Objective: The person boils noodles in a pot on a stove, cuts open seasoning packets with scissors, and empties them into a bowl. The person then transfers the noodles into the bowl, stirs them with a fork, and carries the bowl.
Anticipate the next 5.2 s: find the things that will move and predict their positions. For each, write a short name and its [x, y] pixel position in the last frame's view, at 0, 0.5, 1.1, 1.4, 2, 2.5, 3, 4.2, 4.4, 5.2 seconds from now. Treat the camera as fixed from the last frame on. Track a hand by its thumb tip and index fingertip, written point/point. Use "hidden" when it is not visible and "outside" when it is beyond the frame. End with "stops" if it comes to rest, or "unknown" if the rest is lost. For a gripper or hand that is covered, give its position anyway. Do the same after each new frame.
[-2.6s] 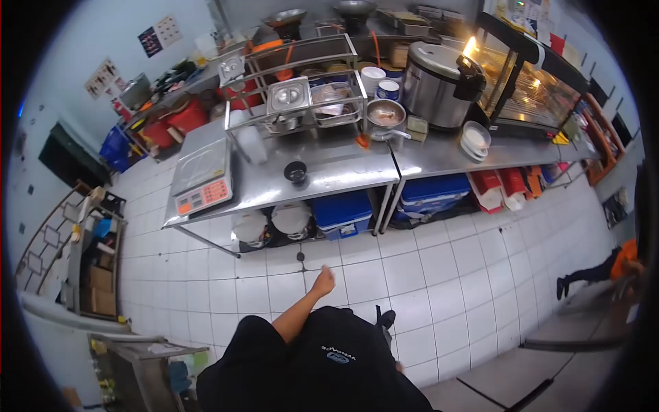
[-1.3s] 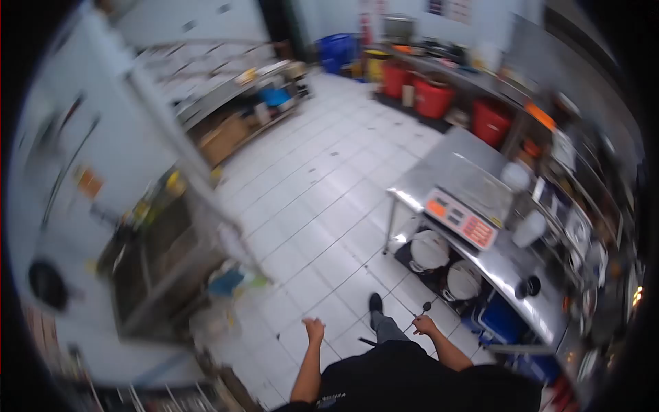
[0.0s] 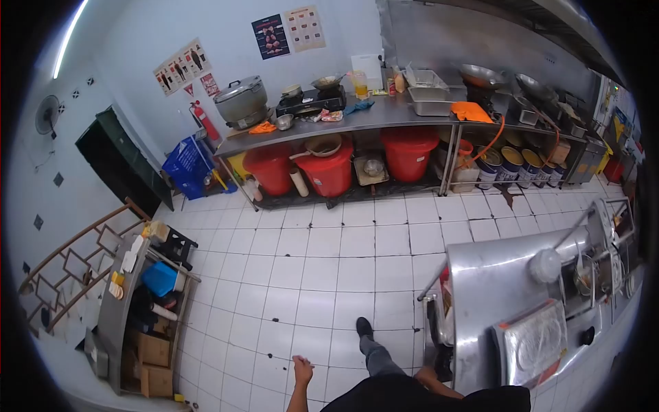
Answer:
black-handled scissors: hidden hidden hidden hidden [385, 63] [367, 40] [358, 109] [349, 111] stops
left hand: [305, 360]/[302, 360] [297, 308]/[294, 308] [277, 198]/[273, 196] [302, 177]/[299, 177] [315, 148]/[315, 148] [310, 153]/[307, 157] [317, 111]/[317, 108] [314, 117]/[315, 113] stops
right hand: [416, 375]/[419, 374] [382, 239]/[387, 246] [374, 96]/[376, 99] [372, 49]/[373, 50] [384, 58]/[385, 58] [371, 38]/[373, 38] [362, 111]/[361, 112] [323, 116]/[324, 117] [325, 119]/[326, 118] [329, 111]/[330, 113]

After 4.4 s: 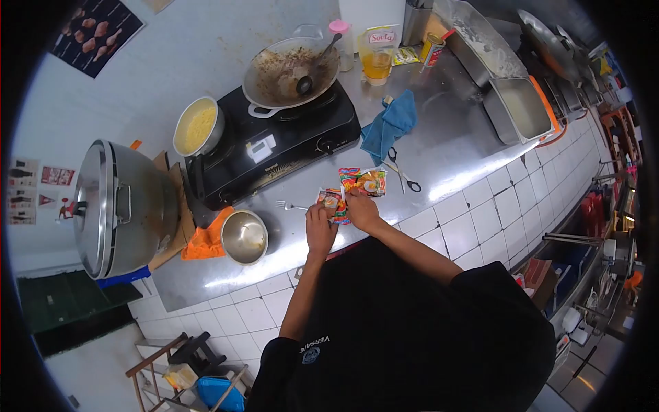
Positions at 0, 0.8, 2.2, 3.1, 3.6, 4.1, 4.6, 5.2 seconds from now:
black-handled scissors: [402, 172] [402, 172] [402, 172] [403, 177] [403, 183] [294, 251] [247, 265] [242, 259]
colorful instant noodle wrapper: [333, 205] [322, 200] [311, 187] stops
silver seasoning powder sachet: hidden hidden [347, 188] [357, 206] [321, 209] [245, 240] [231, 251] [235, 252]
left hand: [334, 220]/[327, 210] [323, 217]/[314, 211] [329, 204]/[315, 193] [350, 206]/[350, 199] [319, 214]/[316, 211] [242, 243]/[245, 240] [228, 252]/[233, 250] [234, 251]/[239, 251]
right hand: [348, 208]/[348, 199] [357, 190]/[357, 188] [364, 193]/[366, 191] [412, 189]/[399, 165] [420, 190]/[416, 183] [302, 259]/[301, 246] [247, 273]/[253, 263] [244, 268]/[251, 260]

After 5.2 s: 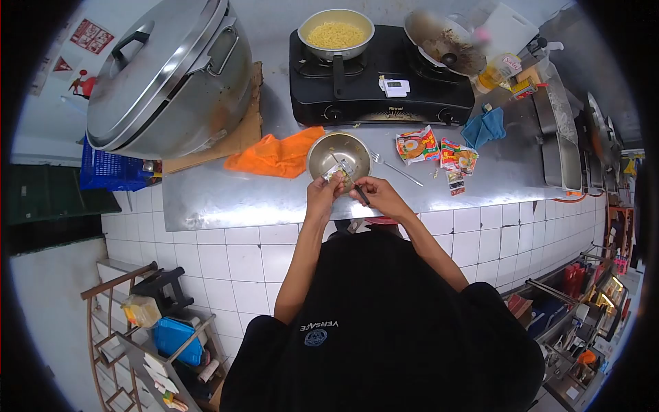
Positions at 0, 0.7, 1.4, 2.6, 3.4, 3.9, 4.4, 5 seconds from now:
black-handled scissors: [353, 183] [395, 181] [416, 183] stops
silver seasoning powder sachet: [336, 174] [343, 173] [345, 170] [342, 159] [345, 158] [343, 161] [372, 152] [468, 164]
left hand: [338, 172]/[339, 175] [336, 177]/[338, 171] [345, 180]/[347, 176] [342, 171]/[341, 167] [342, 169]/[341, 164] [330, 161]/[328, 158] [349, 153]/[344, 151] [441, 160]/[439, 144]
right hand: [351, 195]/[353, 190] [390, 194]/[400, 186] [394, 182]/[391, 170] [355, 170]/[357, 168] [358, 170]/[358, 169] [356, 168]/[358, 167] [378, 153]/[377, 156] [471, 160]/[470, 159]

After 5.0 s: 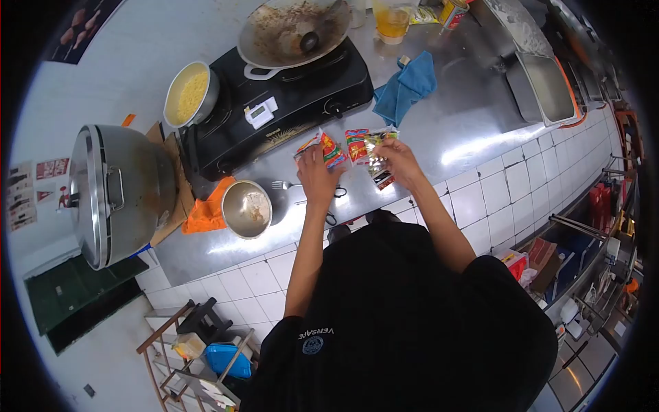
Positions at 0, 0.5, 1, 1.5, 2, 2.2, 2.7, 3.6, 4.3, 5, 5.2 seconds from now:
colorful instant noodle wrapper: [322, 151] [327, 160] [323, 153] [324, 154] [312, 155] [312, 151] [302, 153] stops
colorful instant noodle wrapper: [369, 144] [369, 144] [369, 144] [369, 144] [369, 144] [371, 144] [369, 143] [361, 131] stops
silver seasoning powder sachet: [376, 156] [367, 148] [360, 142] [335, 151] hidden hidden hidden hidden hidden hidden hidden
clear oil and sauce sachet strip: [382, 178] [382, 178] [382, 178] [382, 178] [382, 178] [382, 178] [382, 178] [382, 178] [362, 170] [254, 224] [248, 227]
left hand: [336, 166]/[325, 152] [328, 177]/[323, 160] [342, 149]/[328, 150] [334, 164]/[331, 163] [330, 166]/[324, 163] [330, 157]/[321, 151] [356, 150]/[345, 143] [347, 144]/[337, 137] [367, 189]/[357, 178] [249, 227]/[245, 222] [240, 232]/[237, 227]
right hand: [377, 149]/[379, 146] [371, 147]/[371, 142] [362, 139]/[365, 132] [346, 158]/[345, 154] [344, 160]/[342, 145] [392, 141]/[396, 134] [391, 142]/[389, 144] [425, 141]/[425, 138] [371, 173]/[374, 168] [324, 220]/[322, 204] [331, 215]/[327, 198]

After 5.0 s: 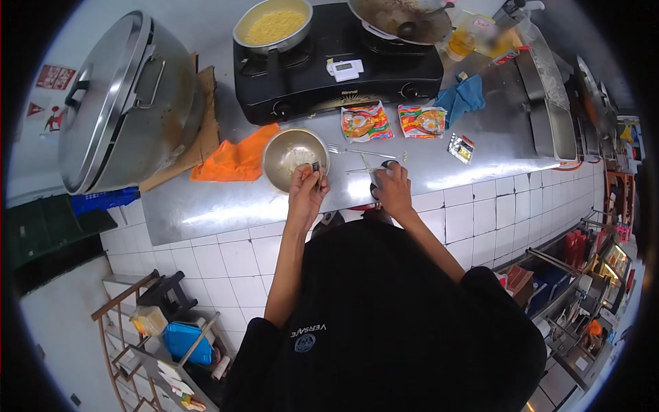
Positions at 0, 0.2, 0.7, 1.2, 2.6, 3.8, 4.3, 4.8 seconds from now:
black-handled scissors: [374, 173] [372, 173] [369, 182] [310, 200] [311, 179] [316, 172] [316, 170] [310, 169]
clear oil and sauce sachet strip: [315, 175] [302, 179] [275, 179] [274, 179] [276, 169] [282, 168] [283, 166] [277, 167]
left hand: [315, 175]/[310, 168] [304, 177]/[301, 171] [283, 173]/[290, 168] [283, 174]/[288, 170] [292, 164]/[297, 161] [304, 171]/[306, 175] [305, 176]/[308, 174] [283, 167]/[282, 162]
right hand: [378, 191]/[381, 174] [383, 189]/[385, 170] [369, 196]/[371, 186] [307, 205]/[310, 207] [306, 187]/[315, 190] [309, 175]/[318, 179] [309, 175]/[322, 179] [310, 188]/[325, 178]

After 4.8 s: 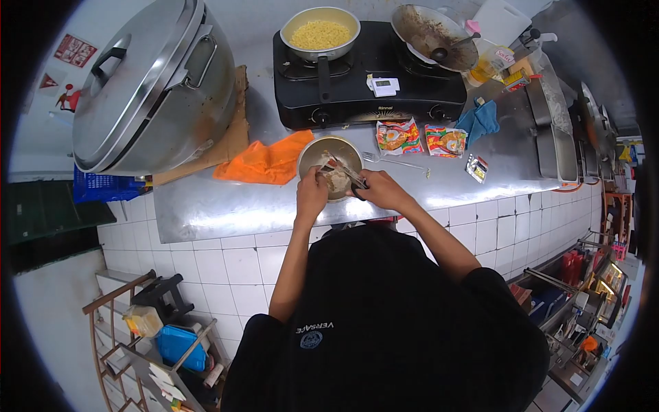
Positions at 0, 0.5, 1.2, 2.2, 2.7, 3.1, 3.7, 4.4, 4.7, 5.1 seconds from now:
black-handled scissors: [351, 176] [346, 180] [347, 180] [351, 181] [353, 182] [356, 181] [363, 182] [393, 181] [435, 180] [479, 185]
colorful instant noodle wrapper: [397, 137] [397, 137] [397, 137] [397, 137] [397, 137] [397, 137] [397, 137] [397, 137] [397, 137] [413, 136]
clear oil and sauce sachet strip: [326, 170] [326, 166] [326, 168] [329, 167] [329, 167] [328, 167] [329, 169] [333, 166] [388, 136] [409, 128]
left hand: [323, 172]/[319, 168] [325, 166]/[324, 169] [325, 167]/[328, 170] [327, 177]/[319, 176] [331, 170]/[319, 176] [332, 168]/[322, 174] [326, 172]/[315, 178] [328, 164]/[328, 164] [392, 137]/[388, 136] [416, 132]/[407, 120]
right hand: [350, 194]/[363, 186] [352, 197]/[360, 184] [352, 198]/[361, 183] [355, 199]/[365, 187] [360, 203]/[367, 188] [364, 203]/[372, 189] [372, 204]/[378, 185] [390, 196]/[394, 185] [430, 192]/[434, 183] [476, 192]/[477, 186]

